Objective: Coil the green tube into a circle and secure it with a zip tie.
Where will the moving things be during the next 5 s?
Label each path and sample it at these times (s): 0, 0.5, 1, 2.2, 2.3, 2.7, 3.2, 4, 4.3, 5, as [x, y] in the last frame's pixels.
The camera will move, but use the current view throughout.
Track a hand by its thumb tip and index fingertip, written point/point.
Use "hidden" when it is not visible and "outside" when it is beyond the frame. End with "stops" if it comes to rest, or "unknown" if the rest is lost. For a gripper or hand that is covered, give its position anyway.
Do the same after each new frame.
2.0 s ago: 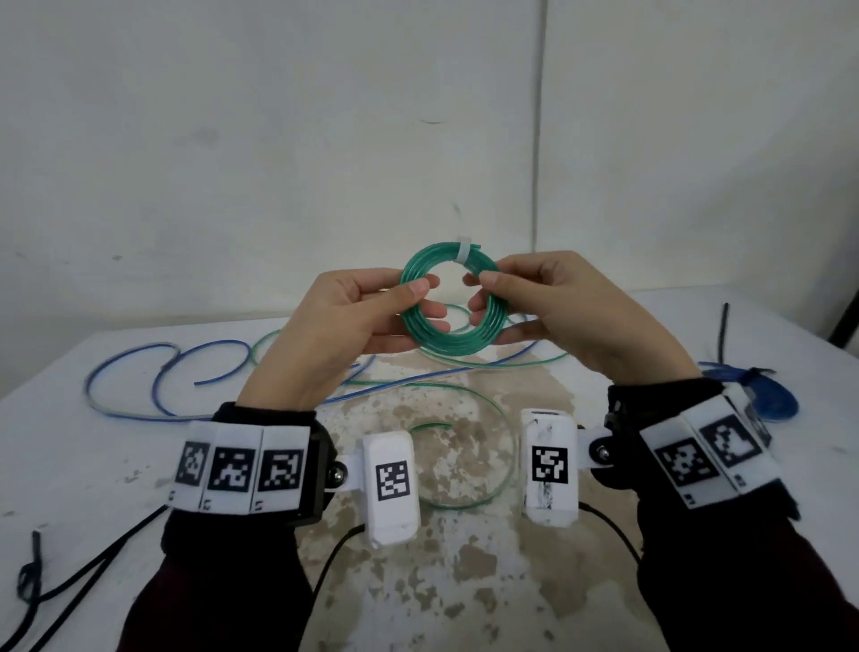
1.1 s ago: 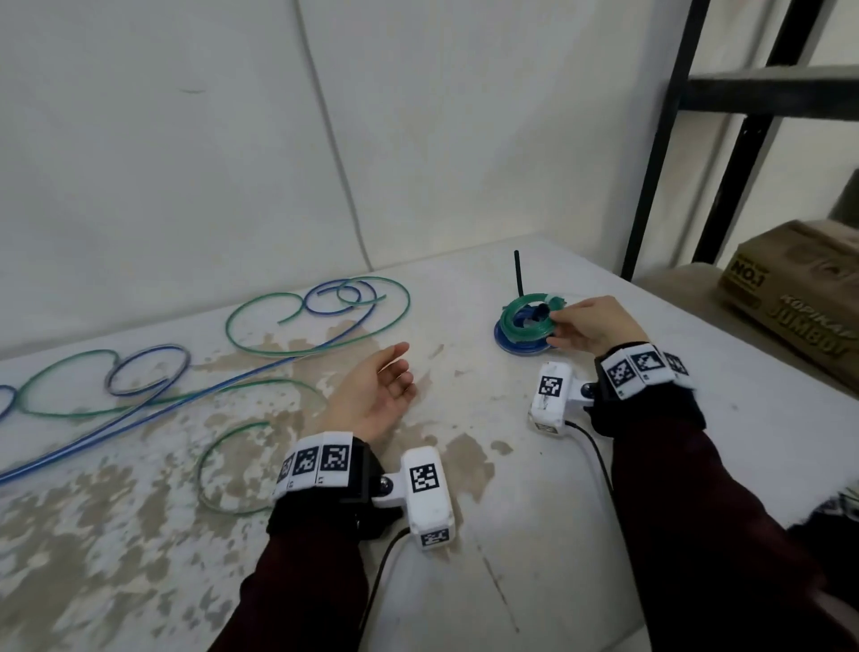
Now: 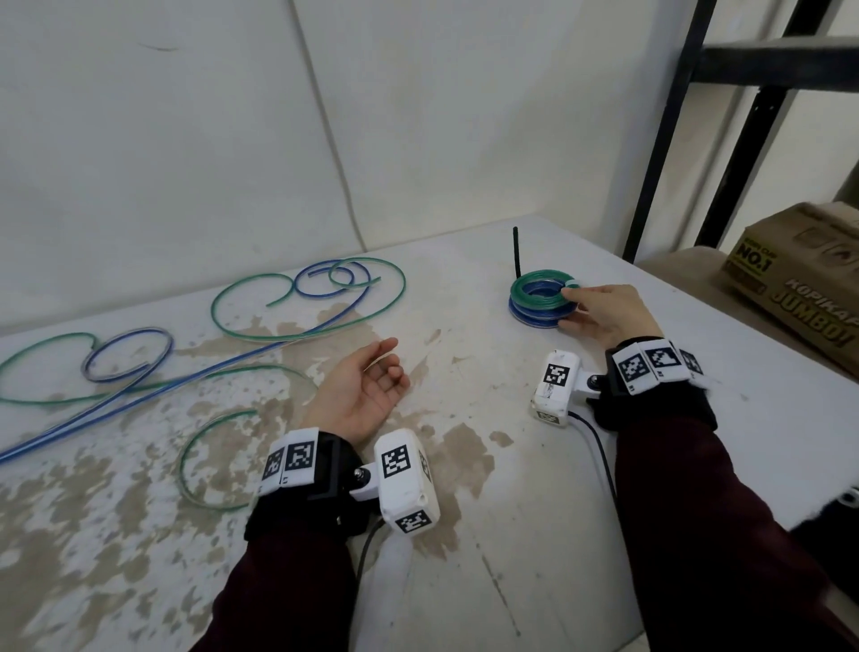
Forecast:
green tube: [195, 375] [195, 375] [195, 375] [223, 363] [214, 356] [194, 354] [188, 343] [177, 336] [187, 318] [116, 292]
left hand: [382, 345]/[396, 345] [302, 320]/[320, 323] [176, 377]/[198, 398] [94, 235]/[118, 235] [136, 243]/[157, 241] [130, 232]/[148, 268] [40, 200]/[66, 251] [90, 224]/[104, 266] [103, 229]/[129, 252] [37, 212]/[44, 267]
right hand: [560, 291]/[573, 295] [423, 283]/[419, 288] [239, 523]/[264, 495] [199, 211]/[167, 231] [187, 195]/[156, 219] [130, 227]/[136, 247] [140, 230]/[110, 281] [136, 224]/[103, 269] [135, 215]/[134, 263] [131, 216]/[101, 253]

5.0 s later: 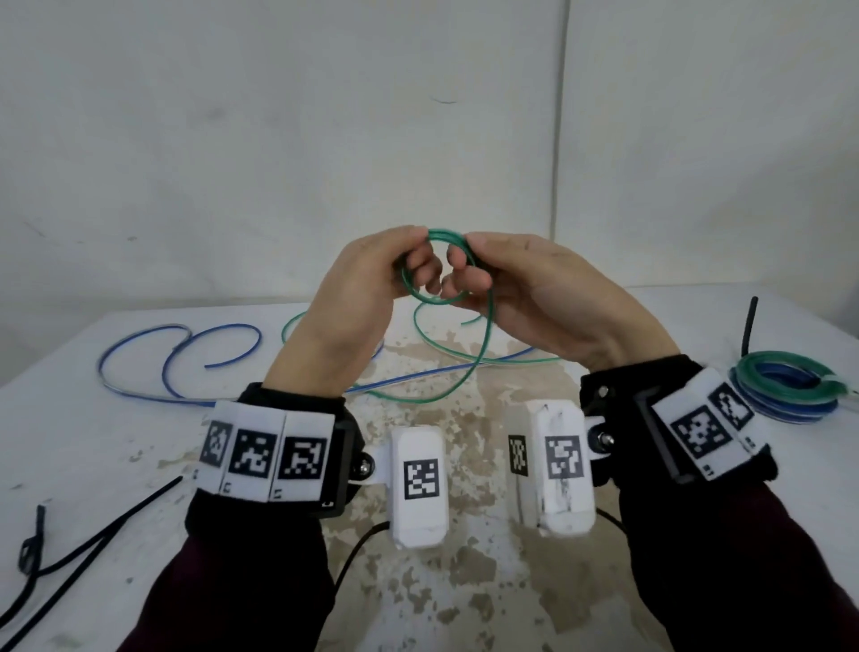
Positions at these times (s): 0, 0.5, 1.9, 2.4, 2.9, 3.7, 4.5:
green tube: [483, 302] [475, 294] [474, 280] [446, 272] [441, 258] [448, 269] [435, 266]
left hand: [423, 228]/[418, 271] [408, 226]/[419, 262] [431, 242]/[441, 280] [417, 222]/[416, 264] [414, 208]/[420, 247] [430, 215]/[419, 263] [407, 211]/[412, 262]
right hand: [467, 239]/[454, 267] [466, 230]/[451, 265] [464, 230]/[449, 282] [456, 221]/[461, 268] [467, 216]/[453, 250] stops

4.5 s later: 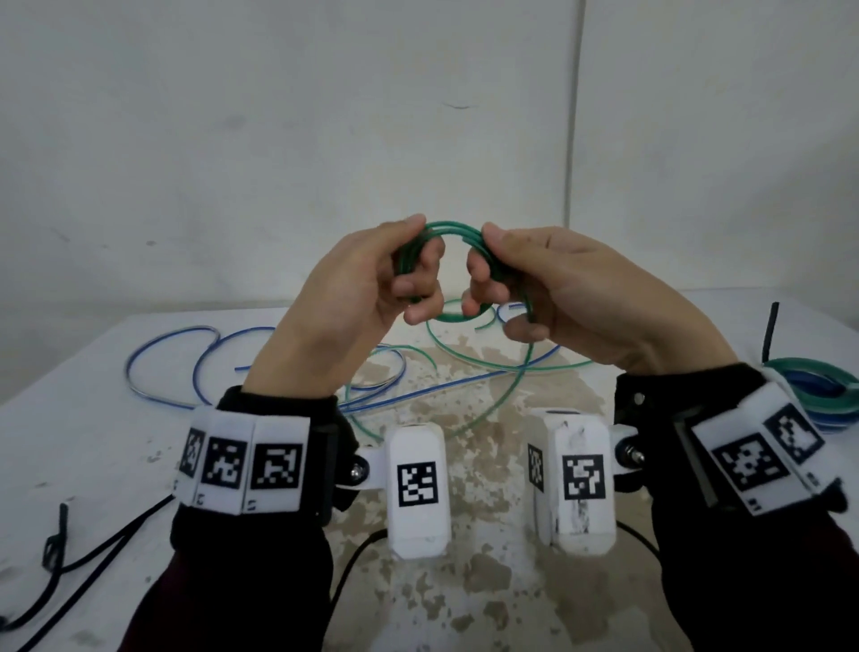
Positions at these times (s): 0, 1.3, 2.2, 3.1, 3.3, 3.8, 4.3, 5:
green tube: [451, 272] [452, 261] [466, 280] [489, 281] [486, 285] [478, 276] [451, 269] [452, 264]
left hand: [424, 217]/[429, 267] [424, 210]/[440, 258] [459, 222]/[439, 281] [453, 267]/[473, 272] [452, 268]/[466, 284] [456, 221]/[457, 271] [433, 206]/[437, 262] [427, 212]/[426, 262]
right hand: [483, 226]/[481, 277] [478, 219]/[480, 264] [488, 220]/[483, 272] [496, 213]/[498, 270] [491, 215]/[500, 272] [499, 209]/[502, 264] [497, 233]/[467, 275] [473, 231]/[456, 266]

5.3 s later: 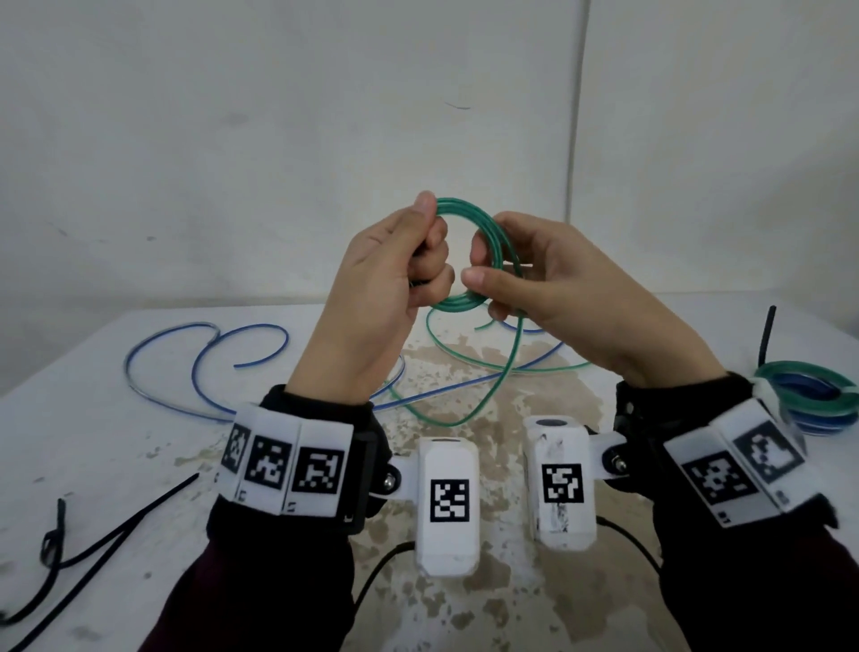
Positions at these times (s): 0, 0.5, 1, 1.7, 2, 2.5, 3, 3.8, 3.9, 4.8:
green tube: [459, 255] [468, 251] [451, 247] [454, 267] [454, 286] [445, 251] [477, 292] [476, 285] [475, 298] [470, 293]
left hand: [426, 198]/[428, 248] [434, 198]/[433, 256] [414, 191]/[421, 250] [435, 217]/[436, 270] [447, 234]/[442, 284] [419, 197]/[429, 253] [467, 229]/[451, 284] [459, 231]/[456, 282] [468, 241]/[463, 292] [453, 229]/[453, 281]
right hand: [462, 273]/[471, 275] [507, 209]/[511, 253] [488, 205]/[486, 260] [481, 223]/[459, 280] [472, 227]/[463, 287] [487, 218]/[463, 260] [490, 216]/[495, 273] [500, 228]/[486, 275] [492, 231]/[478, 281] [499, 233]/[472, 274]

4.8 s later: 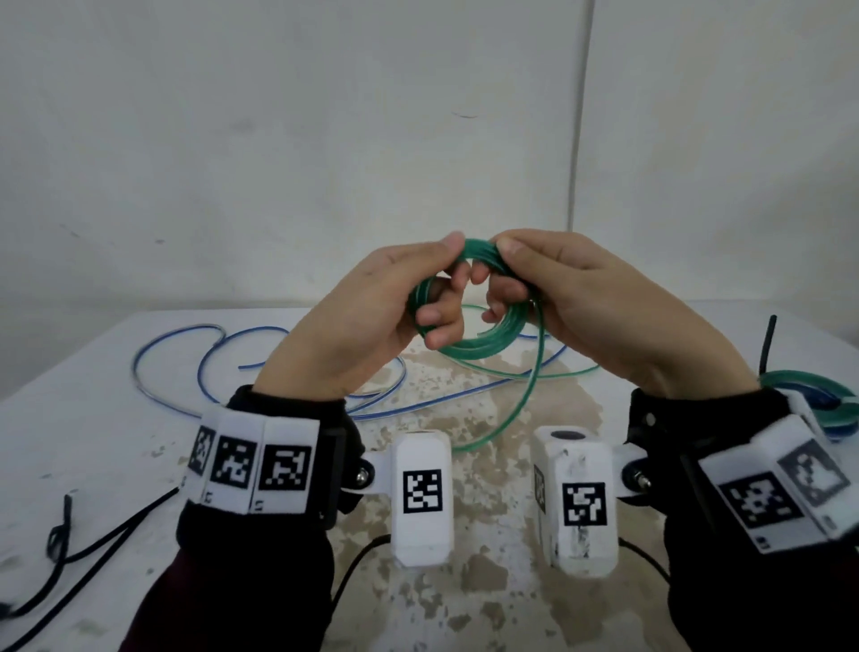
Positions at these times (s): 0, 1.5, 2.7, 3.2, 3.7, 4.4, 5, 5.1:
green tube: [470, 298] [444, 245] [340, 383] [177, 507] [174, 523] [211, 488] [429, 419] [446, 412]
black zip tie: hidden hidden hidden outside outside [49, 518] [344, 376] [358, 392]
left hand: [454, 236]/[453, 287] [400, 198]/[425, 240] [259, 322]/[277, 372] [49, 629]/[19, 609] outside/[26, 635] [47, 504]/[36, 519] [355, 394]/[326, 338] [365, 407]/[351, 354]
right hand: [499, 240]/[472, 280] [489, 231]/[474, 273] [366, 317]/[363, 361] [206, 432]/[194, 487] [198, 447]/[194, 500] [234, 413]/[232, 466] [446, 367]/[451, 406] [463, 360]/[467, 400]

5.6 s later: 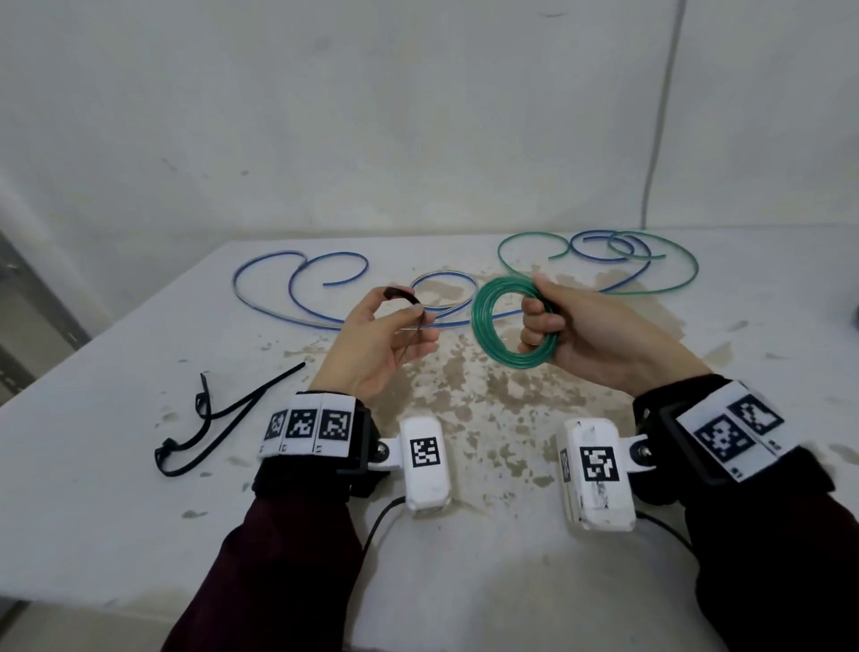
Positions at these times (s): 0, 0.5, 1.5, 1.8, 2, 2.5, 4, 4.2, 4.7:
green tube: [514, 321] [489, 360] [552, 344] [548, 340] [546, 346] [545, 354] [516, 332] [518, 330] [521, 339]
black zip tie: [408, 298] [428, 310] [545, 321] [541, 318] [537, 319] [527, 316] [543, 300] [553, 299] [552, 302]
left hand: [420, 307]/[418, 295] [425, 299]/[420, 303] [526, 295]/[518, 299] [529, 287]/[539, 306] [537, 291]/[543, 309] [542, 295]/[546, 311] [523, 267]/[539, 265] [526, 265]/[543, 254] [539, 278]/[561, 280]
right hand: [533, 273]/[537, 305] [493, 293]/[511, 334] [557, 284]/[569, 326] [556, 280]/[556, 325] [551, 284]/[560, 328] [552, 286]/[547, 332] [544, 277]/[552, 325] [553, 272]/[562, 318] [554, 267]/[553, 299]

